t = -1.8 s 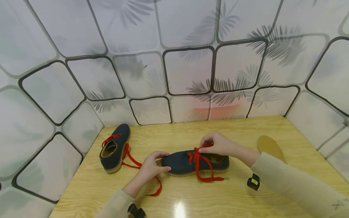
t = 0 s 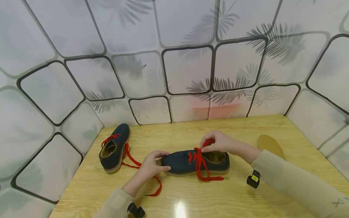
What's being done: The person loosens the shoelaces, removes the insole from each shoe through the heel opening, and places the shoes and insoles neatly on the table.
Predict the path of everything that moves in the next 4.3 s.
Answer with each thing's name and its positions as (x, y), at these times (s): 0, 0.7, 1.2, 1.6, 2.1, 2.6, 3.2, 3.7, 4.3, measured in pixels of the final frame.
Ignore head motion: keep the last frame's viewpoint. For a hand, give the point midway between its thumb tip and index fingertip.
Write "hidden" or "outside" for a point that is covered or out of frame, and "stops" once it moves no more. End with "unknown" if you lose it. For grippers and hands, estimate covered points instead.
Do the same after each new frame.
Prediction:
right hand: (201, 150) (204, 145) (205, 140) (202, 146) (201, 149) (204, 144) (207, 136) (205, 142) (201, 150)

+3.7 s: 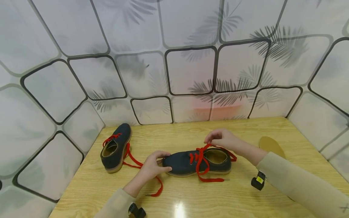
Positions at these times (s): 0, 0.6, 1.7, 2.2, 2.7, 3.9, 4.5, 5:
right hand: (207, 142) (203, 151) (208, 143) (204, 143) (202, 150) (209, 139) (205, 145) (201, 150)

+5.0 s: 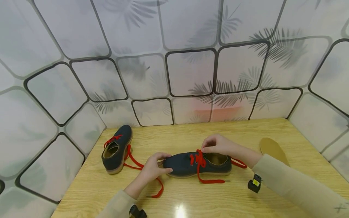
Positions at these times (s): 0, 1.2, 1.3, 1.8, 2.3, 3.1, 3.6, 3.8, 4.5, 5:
right hand: (202, 151) (206, 142) (207, 142) (202, 147) (203, 153) (204, 146) (207, 143) (207, 144) (204, 149) (202, 152)

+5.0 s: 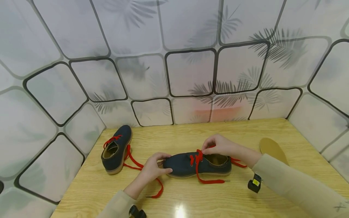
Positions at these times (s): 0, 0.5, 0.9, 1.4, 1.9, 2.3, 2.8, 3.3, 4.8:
right hand: (202, 153) (204, 149) (204, 147) (204, 147) (206, 147) (205, 146) (207, 146) (208, 144) (204, 149)

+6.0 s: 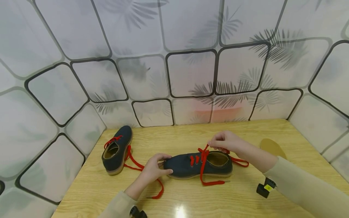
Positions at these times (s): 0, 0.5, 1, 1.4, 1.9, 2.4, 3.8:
red shoelace: (204, 157) (205, 158) (204, 172) (202, 170) stops
right hand: (210, 146) (209, 154) (198, 167) (198, 160) (201, 150) (199, 155) (199, 155)

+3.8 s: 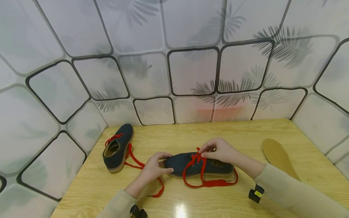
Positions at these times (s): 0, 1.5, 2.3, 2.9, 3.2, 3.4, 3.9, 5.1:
right hand: (200, 155) (204, 150) (205, 153) (208, 150) stops

